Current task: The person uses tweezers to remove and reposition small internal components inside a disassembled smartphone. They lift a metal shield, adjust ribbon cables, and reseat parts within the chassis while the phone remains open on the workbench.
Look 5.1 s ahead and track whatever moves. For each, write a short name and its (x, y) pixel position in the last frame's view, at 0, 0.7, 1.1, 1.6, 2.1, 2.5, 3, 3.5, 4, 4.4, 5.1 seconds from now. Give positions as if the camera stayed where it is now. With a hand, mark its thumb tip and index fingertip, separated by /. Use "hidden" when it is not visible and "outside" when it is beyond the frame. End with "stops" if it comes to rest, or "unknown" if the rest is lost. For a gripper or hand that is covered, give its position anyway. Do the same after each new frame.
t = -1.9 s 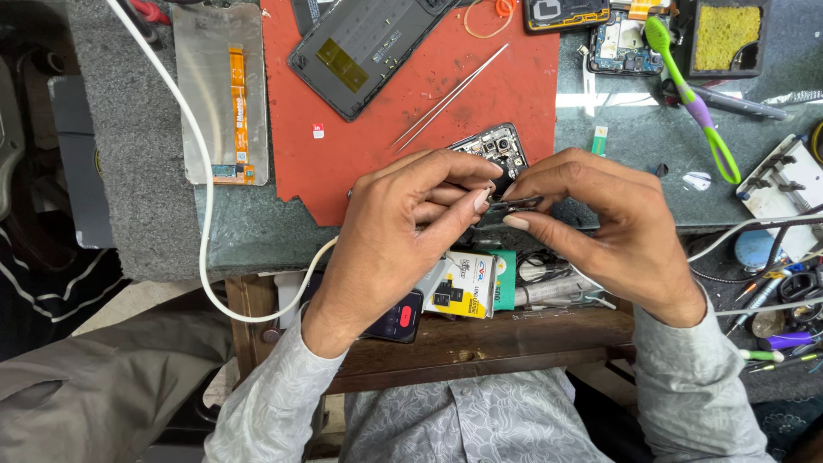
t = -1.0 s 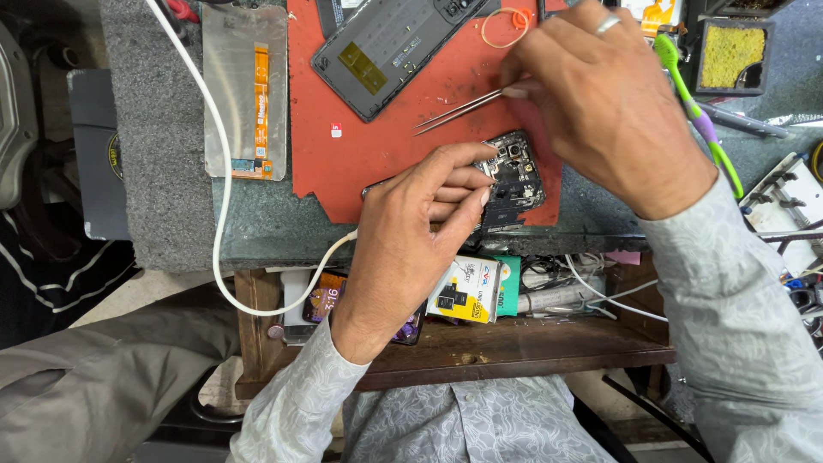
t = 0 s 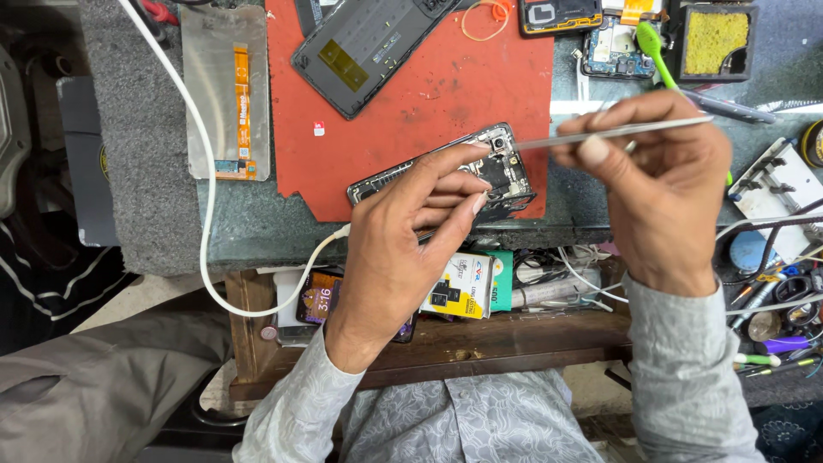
metal tweezers: (615, 131) (588, 175) (584, 179) (580, 155) (571, 123) (553, 116) (550, 106) (542, 111) (550, 110) (637, 183) (603, 230)
dark blue phone circuit board: (504, 201) (511, 198) (514, 198) (509, 196) (509, 188) (500, 182) (506, 185) (516, 184) (522, 183) (526, 190) (529, 198)
left hand: (476, 202)/(481, 148) (482, 200)/(481, 132) (485, 201)/(484, 135) (479, 201)/(478, 146) (490, 209)/(479, 175) (472, 190)/(463, 171) (461, 220)/(474, 173) (447, 216)/(480, 182) (460, 215)/(479, 179) (465, 224)/(482, 181) (504, 223)/(506, 167)
right hand: (584, 140)/(602, 127) (580, 184)/(596, 164) (570, 187)/(586, 170) (571, 164)/(583, 145) (549, 138)/(557, 119) (537, 132)/(540, 112) (537, 127)/(539, 110) (535, 128)/(533, 112) (539, 127)/(542, 106) (561, 200)/(589, 153) (535, 229)/(544, 189)

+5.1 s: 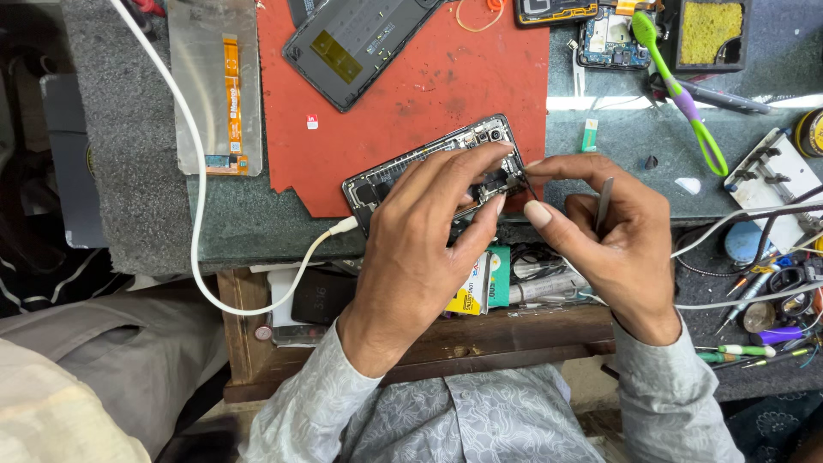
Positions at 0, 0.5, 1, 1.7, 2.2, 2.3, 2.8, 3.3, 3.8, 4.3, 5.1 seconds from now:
metal tweezers: (602, 212) (560, 217) (535, 225) (527, 232) (526, 231) (525, 230) (531, 224) (536, 218) (509, 244) (510, 236) (498, 239)
dark blue phone circuit board: (525, 183) (506, 165) (497, 157) (503, 159) (504, 162) (503, 158) (503, 155) (514, 158) stops
open smartphone chassis: (432, 175) (430, 177) (432, 180) (451, 173) (456, 172) (455, 172) (454, 173) stops
left hand: (500, 207)/(501, 149) (472, 179)/(481, 136) (452, 193)/(453, 149) (458, 203)/(463, 160) (448, 199)/(461, 160) (448, 198)/(459, 158) (458, 211)/(456, 156) (458, 206)/(452, 159) (462, 211)/(454, 154) (459, 211)/(461, 151) (469, 211)/(462, 157)
right hand: (532, 213)/(540, 173) (520, 178)/(523, 163) (510, 171)/(513, 156) (512, 181)/(515, 171) (503, 178)/(514, 170) (506, 179)/(514, 172) (509, 181)/(516, 171) (530, 183)/(533, 164) (511, 208)/(495, 173) (510, 208)/(497, 168) (496, 219)/(497, 170)

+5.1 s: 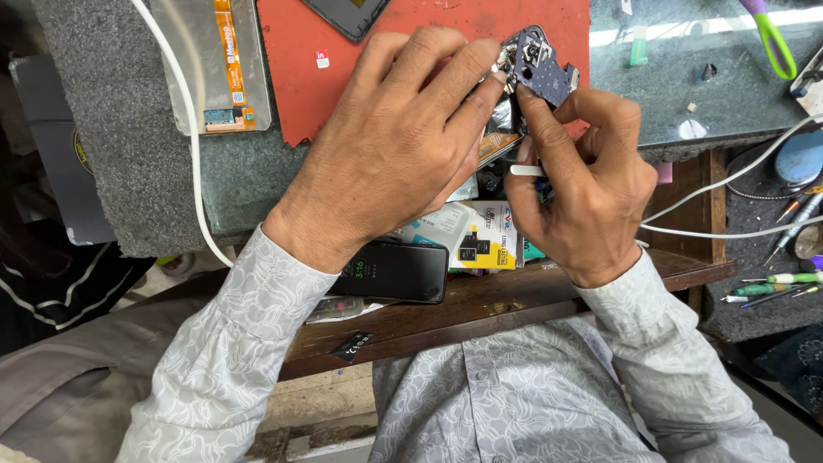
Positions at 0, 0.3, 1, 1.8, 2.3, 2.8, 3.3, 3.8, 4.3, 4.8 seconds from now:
metal tweezers: (531, 171) (533, 168) (530, 170) (543, 162) (538, 156) (539, 158) (538, 160) (542, 161) (544, 163) (678, 131)
dark blue phone circuit board: (543, 68) (545, 66) (546, 70) (548, 63) (549, 58) (553, 60) (553, 64) (555, 65) (559, 65) (551, 68)
left hand: (496, 141)/(485, 75) (488, 136)/(482, 76) (492, 149)/(498, 88) (479, 105)/(502, 80) (473, 96)/(504, 67) (490, 104)/(503, 79) (494, 98)/(514, 78) (489, 101)/(501, 82) (483, 95)/(510, 74) (467, 117)/(501, 80)
right hand: (527, 150)/(527, 86) (526, 153)/(528, 82) (522, 157)/(532, 92) (528, 131)/(536, 83) (529, 133)/(537, 87) (525, 135)/(538, 84) (523, 150)/(539, 95) (525, 128)/(538, 83) (527, 136)/(541, 88) (589, 87)/(629, 35)

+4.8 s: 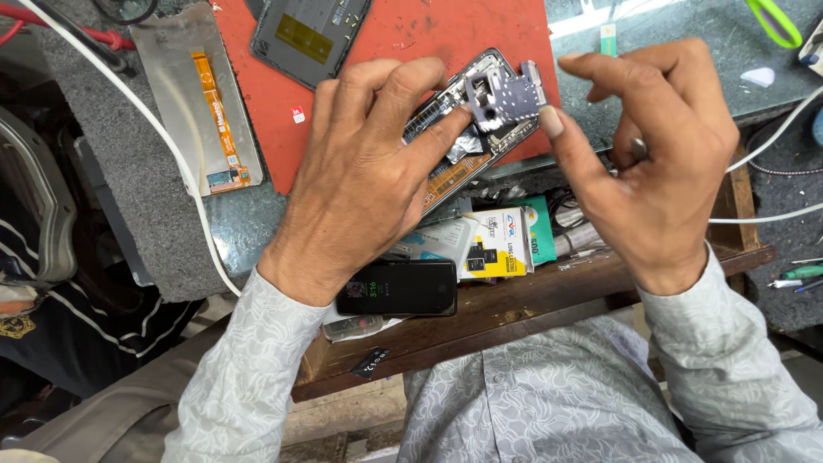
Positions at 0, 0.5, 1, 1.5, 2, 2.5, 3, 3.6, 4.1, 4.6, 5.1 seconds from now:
metal tweezers: (639, 145) (584, 112) (571, 130) (602, 120) (607, 127) (610, 117) (563, 136) (533, 151) (680, 53) (615, 59) (596, 66)
dark blue phone circuit board: (505, 98) (492, 102) (492, 111) (501, 105) (490, 121) (494, 113) (492, 107) (495, 106) (490, 97) stops
open smartphone chassis: (444, 140) (434, 146) (428, 148) (440, 158) (442, 156) (442, 141) (442, 136) (447, 132) (443, 132) (435, 131) (435, 132)
left hand: (433, 153)/(456, 117) (467, 157)/(463, 84) (443, 120)/(451, 83) (448, 119)/(450, 93) (444, 125)/(453, 91) (469, 149)/(456, 103) (480, 158)/(471, 112) (482, 161)/(473, 95) (490, 165)/(469, 99) (487, 156)/(475, 91) (487, 150)/(475, 98)
right hand: (546, 110)/(571, 60) (508, 143)/(532, 75) (485, 167)/(548, 107) (537, 103)/(550, 92) (535, 119)/(543, 105) (527, 113)/(551, 105) (519, 120)/(516, 86) (521, 146)/(489, 84) (657, 12)/(591, 32) (551, 56)/(577, 58) (538, 68)/(555, 55)

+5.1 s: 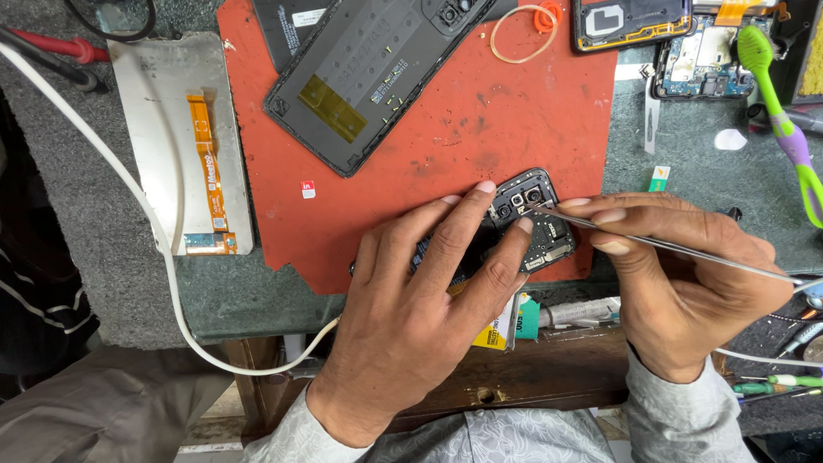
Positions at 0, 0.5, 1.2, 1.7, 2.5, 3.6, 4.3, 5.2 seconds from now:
metal tweezers: (666, 246) (672, 247) (653, 263) (650, 261) (778, 232) (558, 272) (560, 272) (590, 286)
left hand: (520, 283)/(522, 229) (522, 287)/(518, 224) (525, 285)/(519, 222) (521, 286)/(519, 217) (522, 279)/(513, 220) (529, 282)/(534, 217) (533, 282)/(531, 220) (539, 287)/(541, 217)
right hand: (600, 218)/(620, 208) (605, 215)/(627, 209) (591, 221)/(607, 224) (595, 218)/(609, 222) (719, 232)/(700, 218) (557, 251)/(561, 207) (557, 247)/(555, 207) (578, 249)/(581, 216)

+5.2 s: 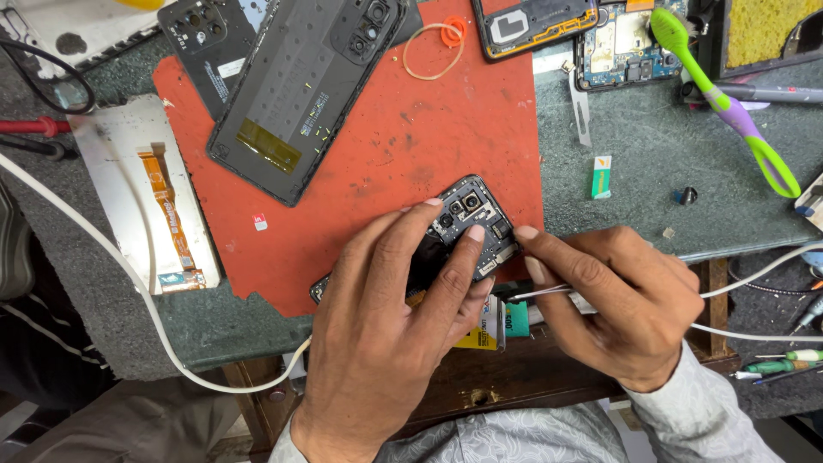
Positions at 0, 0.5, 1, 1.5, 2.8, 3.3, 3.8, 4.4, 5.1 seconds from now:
metal tweezers: (547, 291) (516, 276) (540, 283) (551, 283) (616, 275) (601, 276) (691, 257) (703, 249) (679, 269)
left hand: (493, 297)/(481, 229) (482, 290)/(480, 221) (485, 289)/(477, 226) (481, 288)/(479, 225) (472, 305)/(470, 248) (473, 305)/(467, 250) (477, 303)/(472, 245) (473, 295)/(459, 253) (470, 301)/(453, 254)
right hand: (537, 252)/(528, 222) (515, 273)/(503, 217) (522, 261)/(517, 216) (539, 251)/(532, 213) (557, 242)/(562, 222) (547, 250)/(555, 224) (618, 242)/(624, 227) (637, 243)/(634, 233) (594, 241)/(611, 229)

